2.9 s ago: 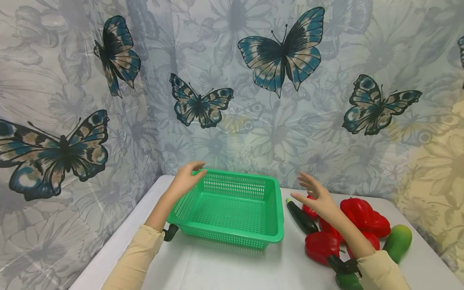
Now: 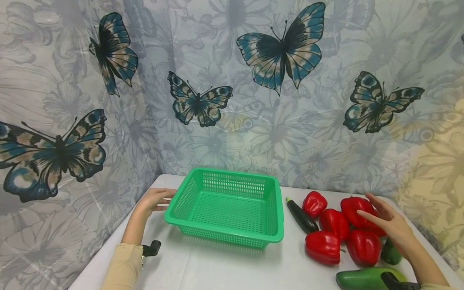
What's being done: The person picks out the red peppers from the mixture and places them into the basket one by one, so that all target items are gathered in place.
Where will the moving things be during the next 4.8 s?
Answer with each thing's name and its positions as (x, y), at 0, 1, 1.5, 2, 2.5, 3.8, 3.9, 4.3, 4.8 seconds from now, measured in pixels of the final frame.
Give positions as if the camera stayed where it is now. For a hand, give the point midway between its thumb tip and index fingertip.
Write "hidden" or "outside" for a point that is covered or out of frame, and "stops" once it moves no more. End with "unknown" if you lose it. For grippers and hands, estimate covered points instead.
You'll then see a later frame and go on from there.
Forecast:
red bell pepper: (357, 211) (357, 211) (357, 210) (355, 209) (355, 201) (335, 189) (333, 188) (326, 186) (319, 184)

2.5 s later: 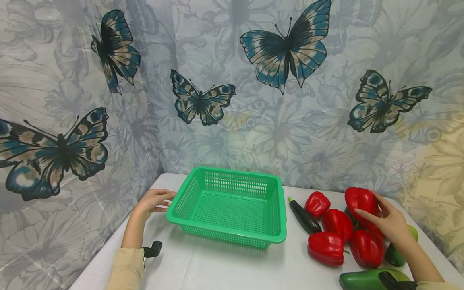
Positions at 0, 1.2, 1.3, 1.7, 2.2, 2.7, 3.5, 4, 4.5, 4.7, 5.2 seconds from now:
red bell pepper: (361, 203) (341, 191) (339, 190) (331, 188) (324, 186) (314, 182) (297, 178) (288, 177) (279, 177) (274, 178) (266, 182)

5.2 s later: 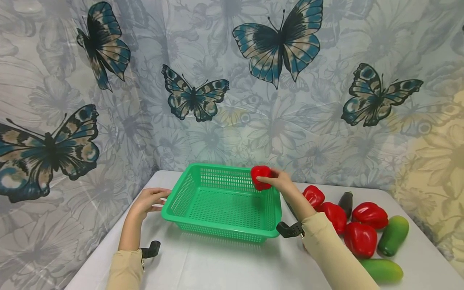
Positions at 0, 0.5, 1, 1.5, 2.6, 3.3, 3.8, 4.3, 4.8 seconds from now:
red bell pepper: (261, 177) (256, 181) (254, 186) (252, 189) (250, 195) stops
right hand: (272, 174) (265, 178) (262, 184) (263, 185) (261, 191) (262, 190) (263, 187) (264, 183) (264, 180)

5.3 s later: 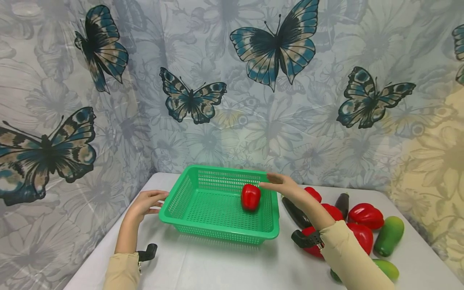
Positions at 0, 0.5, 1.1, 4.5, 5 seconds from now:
right hand: (271, 179) (296, 177) (325, 181) (376, 212) unknown

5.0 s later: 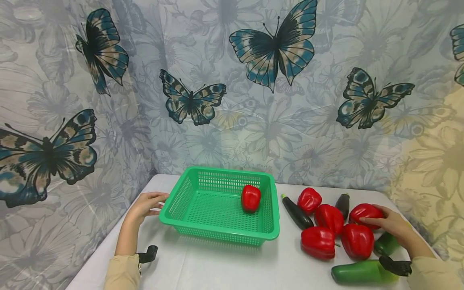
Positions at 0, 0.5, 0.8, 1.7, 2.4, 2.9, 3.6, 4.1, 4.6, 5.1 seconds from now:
red bell pepper: (364, 211) (366, 206) (362, 198) (323, 184) (302, 177) (285, 175) (264, 173) (253, 175) (245, 180) (240, 182)

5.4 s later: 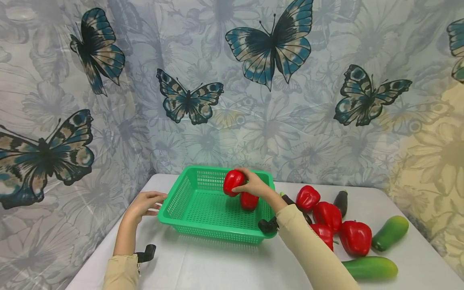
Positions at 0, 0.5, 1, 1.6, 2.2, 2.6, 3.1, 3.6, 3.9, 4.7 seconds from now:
red bell pepper: (234, 183) (232, 186) (231, 187) (232, 189) (232, 192) stops
right hand: (240, 179) (237, 182) (235, 184) (236, 186) (236, 189) stops

